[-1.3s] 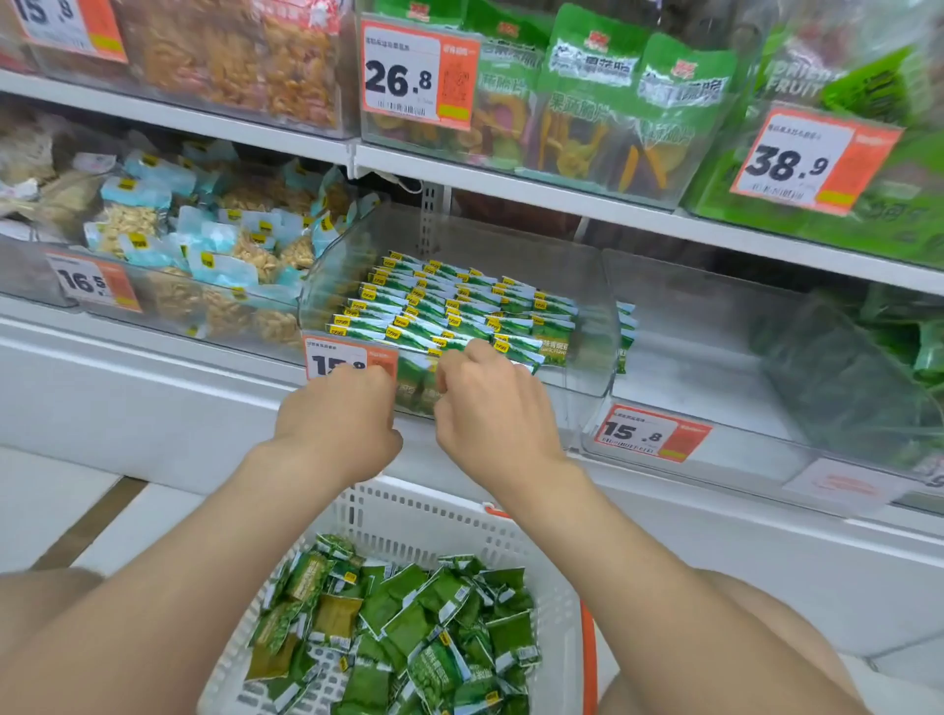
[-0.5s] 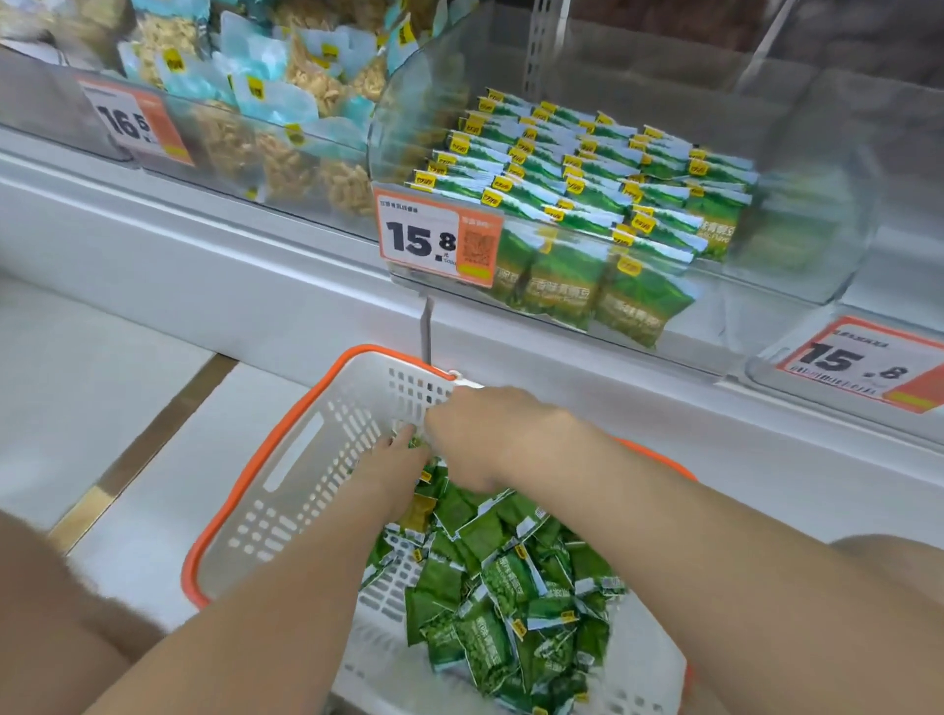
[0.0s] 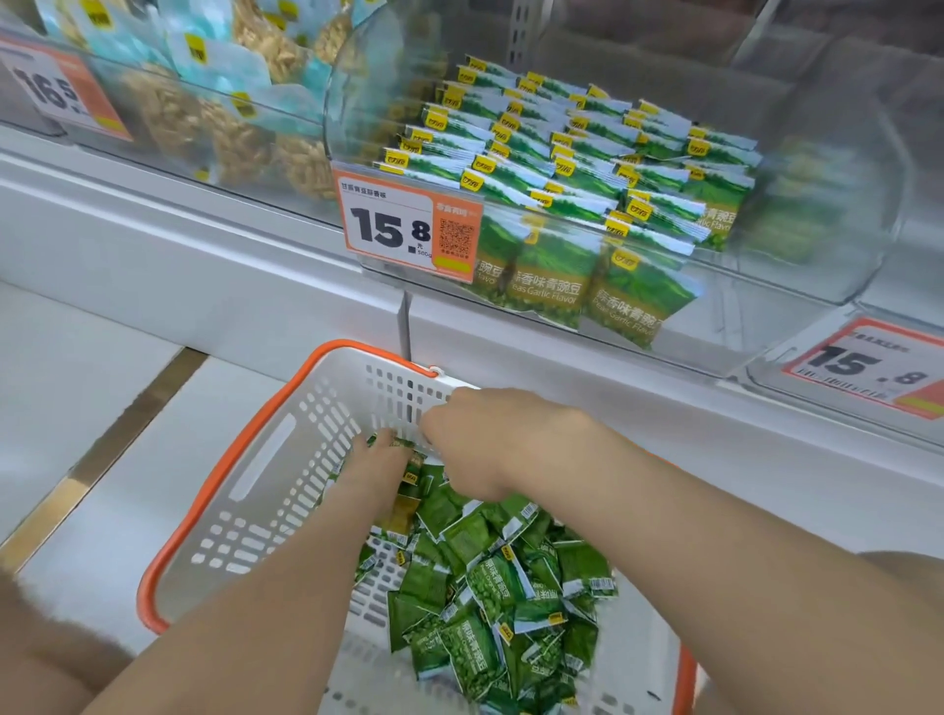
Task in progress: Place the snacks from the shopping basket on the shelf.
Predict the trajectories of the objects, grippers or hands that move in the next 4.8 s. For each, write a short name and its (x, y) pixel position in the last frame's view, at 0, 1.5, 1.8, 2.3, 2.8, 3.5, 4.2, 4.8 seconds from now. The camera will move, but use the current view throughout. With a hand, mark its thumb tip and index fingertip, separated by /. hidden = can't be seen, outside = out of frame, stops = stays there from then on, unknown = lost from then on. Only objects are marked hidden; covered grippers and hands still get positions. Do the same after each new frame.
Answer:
green pea snack packet: hidden (668, 323) (748, 274) (727, 227) (781, 173) (729, 172) (727, 201) (725, 224)
left hand: (375, 492)/(402, 462) (597, 256)/(602, 277) (616, 266)/(627, 297) (624, 171)/(641, 179) (668, 130)/(679, 123) (607, 264)/(700, 252) (621, 211)/(622, 173) (381, 442)/(397, 433)
right hand: (462, 447)/(447, 448) (624, 326)/(672, 270) (686, 261)/(718, 204) (709, 215)/(723, 192) (825, 89)/(771, 135) (730, 154)/(751, 134) (714, 149)/(702, 116) (470, 460)/(465, 460)

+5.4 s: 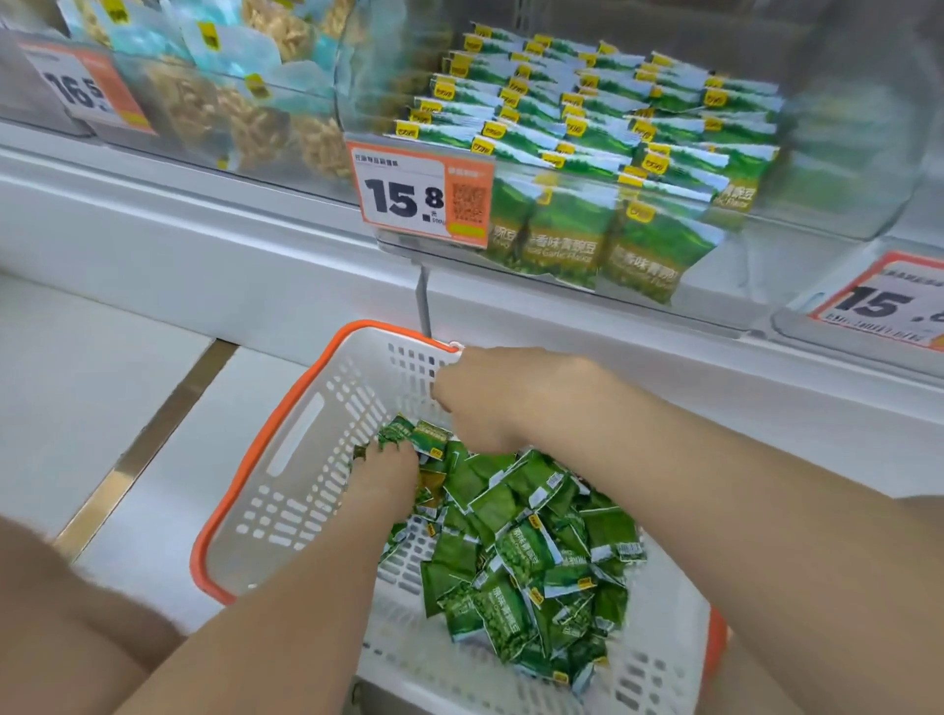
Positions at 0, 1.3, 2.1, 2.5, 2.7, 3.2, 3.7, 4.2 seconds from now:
green pea snack packet: hidden (675, 210) (722, 199) (740, 195) (748, 193) stops
green pea snack packet: (429, 488) (429, 488) (429, 488) (429, 488) (429, 488) (429, 488) (429, 488) (468, 434)
left hand: (392, 487)/(398, 457) (651, 275)/(621, 210) (612, 241)/(651, 215) (589, 245)/(652, 186) (516, 218)/(540, 164) (391, 468)/(406, 464) (407, 512)/(427, 483) (473, 425)/(458, 422)
right hand: (476, 406)/(462, 409) (717, 203)/(704, 172) (809, 135)/(790, 132) (762, 117)/(748, 82) (614, 161)/(608, 156) (492, 462)/(492, 477) (483, 430)/(483, 437) (515, 388)/(486, 381)

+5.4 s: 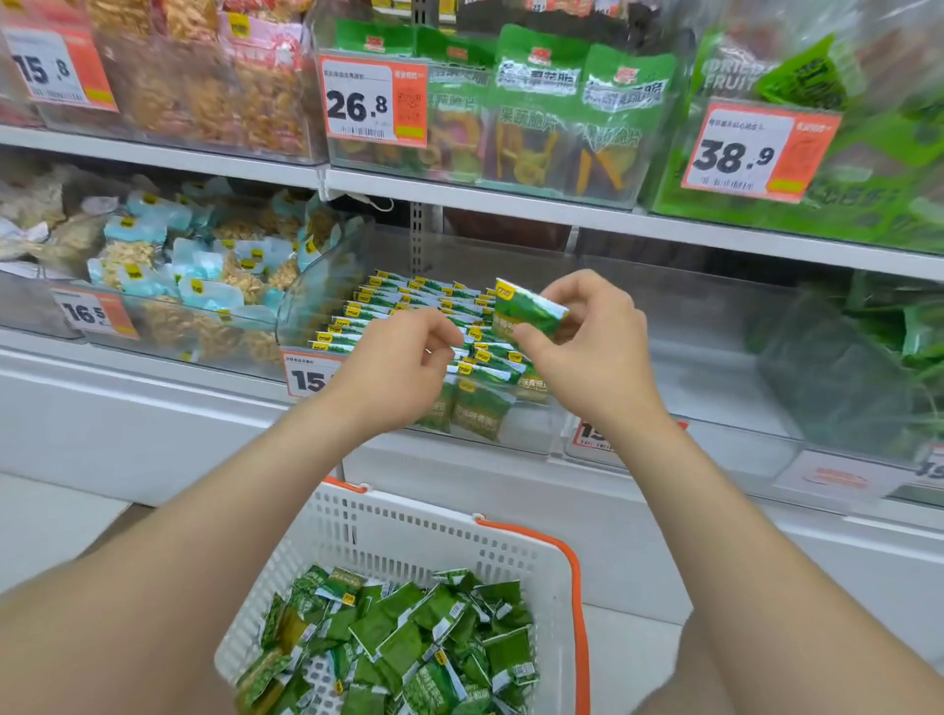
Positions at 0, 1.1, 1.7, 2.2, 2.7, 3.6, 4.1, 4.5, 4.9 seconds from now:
green pea snack packet: (525, 313) hidden (533, 388) (533, 388) (533, 388) (533, 388) hidden hidden hidden
green pea snack packet: (261, 675) (261, 675) (261, 675) (261, 675) (310, 614) (415, 484) (465, 360) (511, 334) (524, 357)
left hand: (439, 350)/(460, 345) (445, 395)/(473, 380) (377, 415)/(387, 404) (292, 586)/(302, 580) (274, 674)/(285, 662) (401, 458)/(405, 464) (437, 372)/(426, 377) (467, 388)/(449, 381) (462, 405)/(482, 370)
right hand: (518, 331)/(541, 312) (544, 350)/(521, 340) (414, 469)/(417, 452) (349, 551)/(340, 554) (355, 553)/(351, 558) (406, 517)/(419, 471) (470, 352)/(484, 348) (517, 335)/(512, 310) (548, 350)/(528, 331)

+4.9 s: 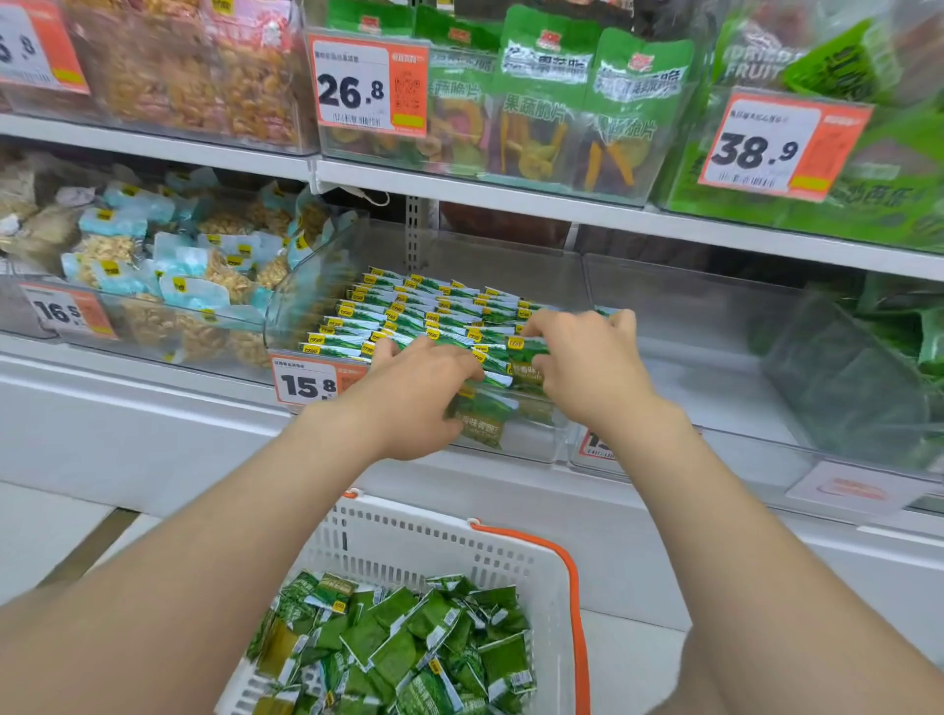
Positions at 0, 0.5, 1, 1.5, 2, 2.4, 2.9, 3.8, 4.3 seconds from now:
green pea snack packet: (527, 361) (516, 373) (528, 387) (539, 400) (539, 400) (539, 400) (539, 400) hidden hidden
green pea snack packet: (274, 705) (274, 705) (274, 705) (274, 705) (311, 664) (342, 631) (380, 590) (491, 411) (517, 377)
left hand: (462, 412)/(483, 375) (462, 400)/(484, 378) (434, 378)/(417, 367) (315, 577)/(317, 576) (277, 691)/(298, 674) (278, 680)/(284, 679) (401, 535)/(377, 556) (462, 410)/(459, 402) (465, 406)/(493, 382)
right hand: (553, 354)/(531, 334) (548, 355)/(524, 354) (453, 393)/(452, 388) (380, 529)/(356, 542) (369, 572)/(355, 579) (371, 569)/(359, 575) (434, 548)/(399, 545) (481, 401)/(486, 385) (549, 374)/(531, 356)

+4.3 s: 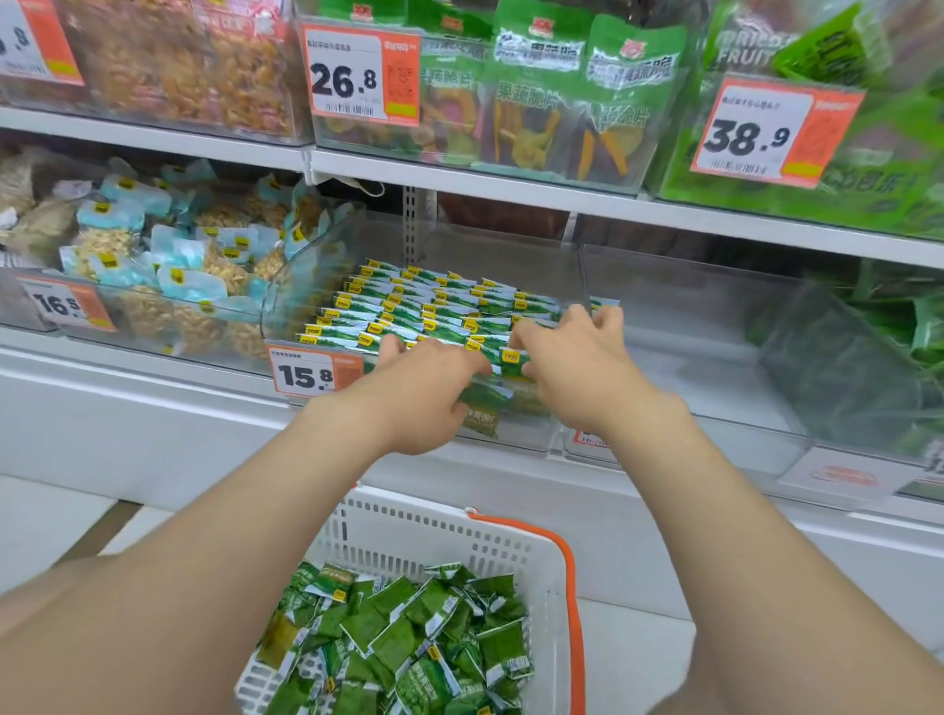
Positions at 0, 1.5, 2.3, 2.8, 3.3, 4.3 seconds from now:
green pea snack packet: (512, 366) (532, 407) (532, 407) (532, 407) hidden hidden
green pea snack packet: hidden hidden hidden (403, 535) (443, 414) (522, 381)
left hand: (460, 395)/(488, 371) (270, 581)/(276, 578) (279, 636)/(307, 617) (383, 544)/(402, 495) (449, 440)/(431, 416) (481, 396)/(470, 397)
right hand: (544, 363)/(526, 345) (353, 537)/(345, 544) (361, 521)/(345, 527) (406, 532)/(413, 489) (443, 374)/(452, 335) (539, 355)/(527, 345)

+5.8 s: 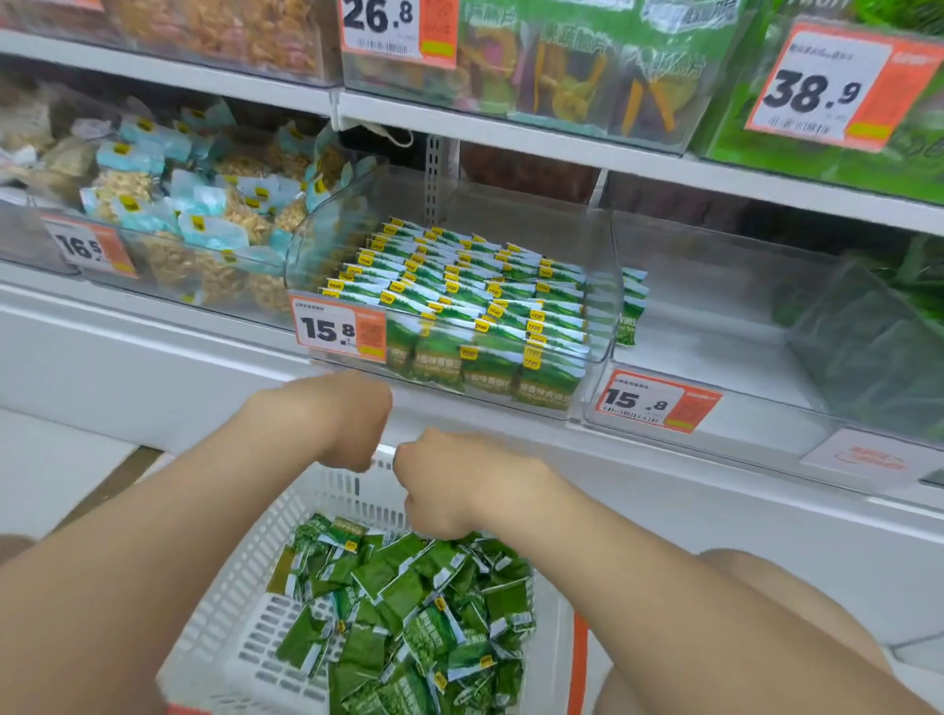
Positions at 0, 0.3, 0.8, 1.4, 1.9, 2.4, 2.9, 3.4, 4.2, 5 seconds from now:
green pea snack packet: (282, 570) (282, 570) (311, 554) (340, 538) (424, 421) (535, 297) (503, 331) (496, 342) (492, 367) (482, 368)
left hand: (356, 455)/(354, 452) (307, 510)/(311, 506) (281, 601)/(311, 565) (335, 539)/(332, 529) (425, 432)/(438, 407) (477, 352)/(474, 311) (472, 351)/(463, 362) (476, 350)/(476, 349) (449, 365)/(459, 332) (421, 345)/(442, 304)
right hand: (424, 486)/(433, 486) (369, 535)/(366, 536) (371, 521)/(366, 528) (394, 477)/(395, 484) (423, 450)/(458, 429) (532, 280)/(530, 260) (504, 319)/(494, 304) (500, 338)/(494, 327) (505, 344)/(494, 340) (479, 315)/(473, 322)

